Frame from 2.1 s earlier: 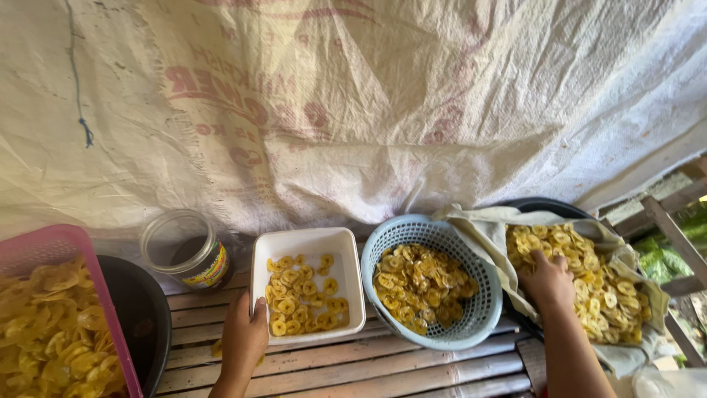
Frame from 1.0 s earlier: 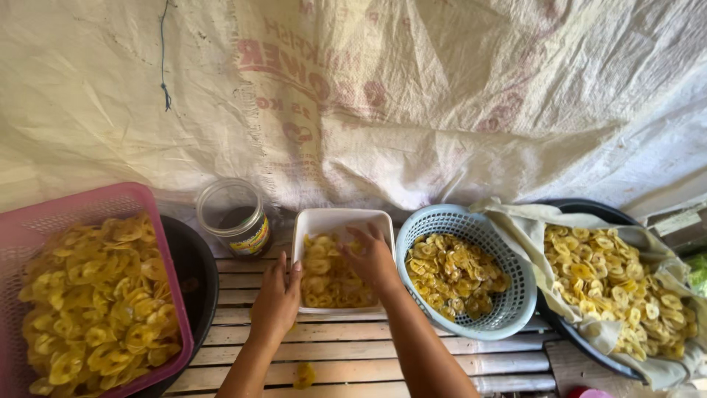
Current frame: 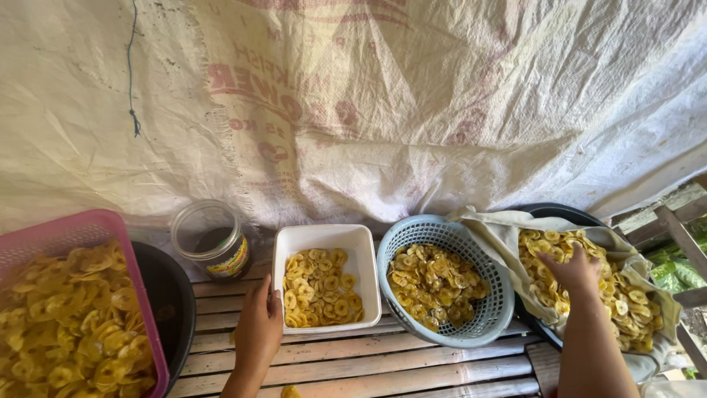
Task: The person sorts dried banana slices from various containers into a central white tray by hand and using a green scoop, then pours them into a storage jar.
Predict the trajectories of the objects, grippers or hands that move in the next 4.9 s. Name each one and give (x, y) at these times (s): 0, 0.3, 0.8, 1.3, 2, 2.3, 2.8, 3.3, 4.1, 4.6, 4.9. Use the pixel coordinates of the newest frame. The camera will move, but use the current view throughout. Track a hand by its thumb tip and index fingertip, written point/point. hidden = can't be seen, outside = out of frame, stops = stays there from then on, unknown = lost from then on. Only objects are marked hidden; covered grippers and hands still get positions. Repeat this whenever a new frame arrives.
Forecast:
clear jar with yellow label: (212, 241) (212, 241) (212, 241) (212, 241) (212, 244) (225, 252) (236, 257) (240, 256) stops
green plastic scoop: hidden hidden hidden hidden hidden (224, 260) (234, 262) (246, 259) (314, 241) (323, 249) (249, 247)
handful of banana slices: hidden (547, 255) (594, 269) (455, 237) hidden hidden hidden hidden hidden hidden hidden
left hand: (278, 294)/(267, 278) (279, 294)/(268, 281) (277, 292)/(267, 280) (273, 293)/(263, 277) (176, 223)/(171, 221) (199, 245)/(198, 232) (211, 254)/(210, 231) (217, 252)/(211, 232) stops
right hand: (537, 253)/(576, 239) (528, 264)/(535, 246) (579, 264)/(592, 256) (461, 219)/(443, 207) (270, 248)/(267, 234) (236, 260)/(240, 255) (241, 277)/(247, 264) (257, 253)/(260, 252) (361, 245)/(355, 246) (362, 256)/(356, 249) (294, 238)/(286, 234)

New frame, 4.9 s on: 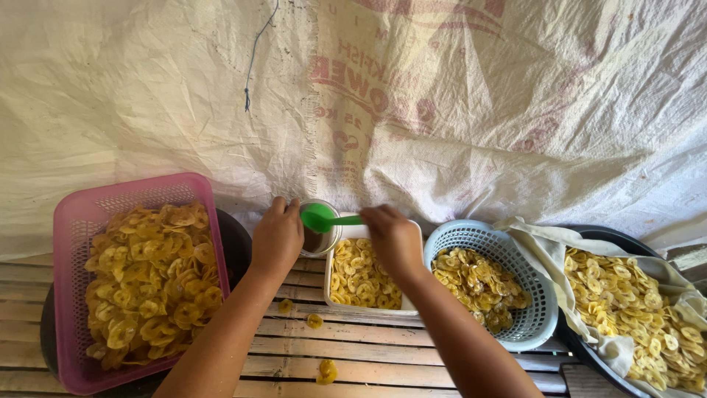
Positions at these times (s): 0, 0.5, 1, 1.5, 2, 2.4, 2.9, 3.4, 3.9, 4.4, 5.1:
clear jar with yellow label: (315, 230) (318, 226) (316, 229) (314, 228) (323, 228) (322, 227) (333, 235) (302, 240) (301, 239) (305, 236) (306, 227)
green plastic scoop: (328, 220) (308, 240) (318, 229) (360, 221) (399, 250) (378, 217) (332, 249) (319, 236) (353, 230) (378, 242) (307, 236)
left hand: (298, 218)/(297, 200) (301, 215)/(301, 200) (298, 216)/(296, 199) (299, 216)/(298, 199) (304, 215)/(304, 199) (305, 215)/(305, 199) (314, 229)/(315, 216) (286, 234)/(281, 216) (286, 231)/(283, 215) (289, 228)/(284, 211) (290, 221)/(288, 203)
right hand: (368, 217)/(361, 213) (323, 237)/(321, 239) (346, 220)/(344, 219) (408, 220)/(401, 221) (429, 265)/(426, 257) (418, 239)/(415, 229) (344, 247)/(335, 241) (339, 228)/(337, 227) (402, 229)/(397, 229) (411, 254)/(410, 244) (307, 229)/(305, 227)

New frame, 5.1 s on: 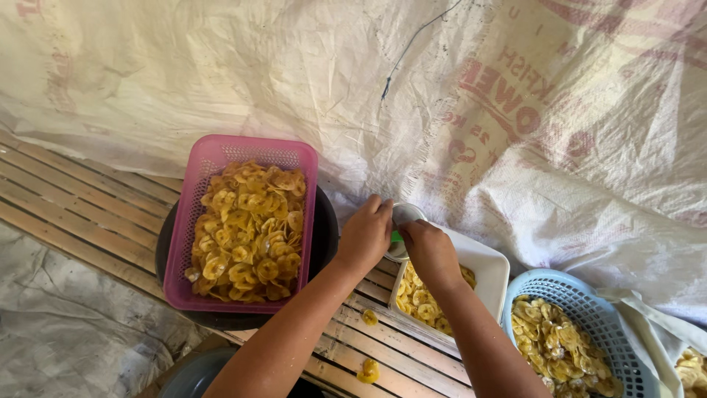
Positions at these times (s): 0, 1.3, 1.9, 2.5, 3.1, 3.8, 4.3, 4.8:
white square plastic tray: (453, 285) (452, 282) (450, 277) (451, 264) (435, 274) stops
clear jar with yellow label: (403, 230) (367, 205) stops
green plastic scoop: (395, 237) (376, 199) stops
left hand: (390, 218)/(391, 201) (403, 265)/(399, 256) (403, 269)/(401, 262) (397, 251)/(395, 238) (387, 277)/(386, 265) (391, 269)/(391, 261) stops
right hand: (402, 232)/(400, 228) (488, 313)/(519, 290) (500, 309)/(517, 282) (499, 292)/(519, 266) (489, 312)/(501, 287) (490, 303)/(502, 279) (492, 308)/(506, 282) (493, 309)/(508, 282)

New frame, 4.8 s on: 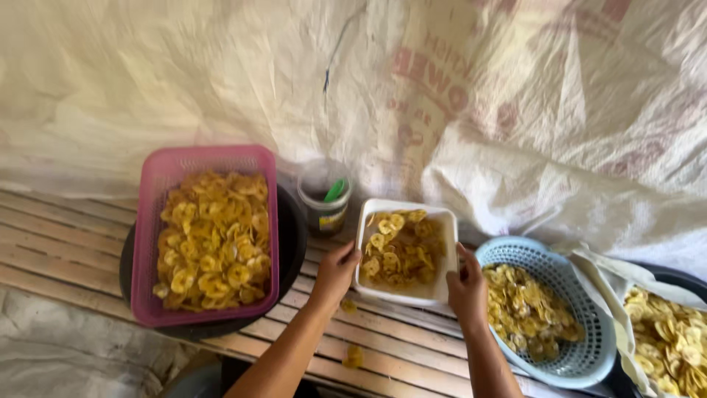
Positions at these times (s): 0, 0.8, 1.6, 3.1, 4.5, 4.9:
white square plastic tray: (405, 252) (405, 254) (411, 253) (414, 250) (415, 251) (423, 244)
left hand: (360, 260)/(360, 253) (355, 261)/(357, 250) (359, 256)/(360, 242) (362, 251)/(364, 241) (366, 256)/(367, 248) (366, 234)/(367, 223)
right hand: (455, 280)/(466, 253) (452, 282)/(462, 255) (458, 277)/(470, 251) (461, 276)/(473, 249) (464, 283)/(474, 256) (468, 262)/(484, 235)

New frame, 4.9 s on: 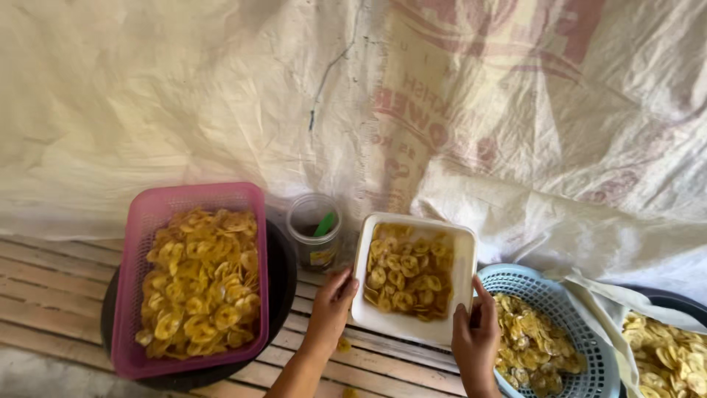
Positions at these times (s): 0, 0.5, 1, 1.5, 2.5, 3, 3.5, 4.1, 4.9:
left hand: (356, 270)/(357, 259) (357, 282)/(355, 270) (364, 268)/(362, 257) (365, 276)/(365, 266) (368, 280)/(367, 267) (366, 280)/(364, 269) (366, 283)/(366, 270) (366, 284)/(367, 276) (367, 288)/(368, 279)
right hand: (461, 296)/(474, 268) (460, 307)/(473, 279) (468, 295)/(480, 268) (467, 304)/(477, 276) (469, 308)/(483, 282) (469, 308)/(480, 280) (467, 311)/(477, 285) stops

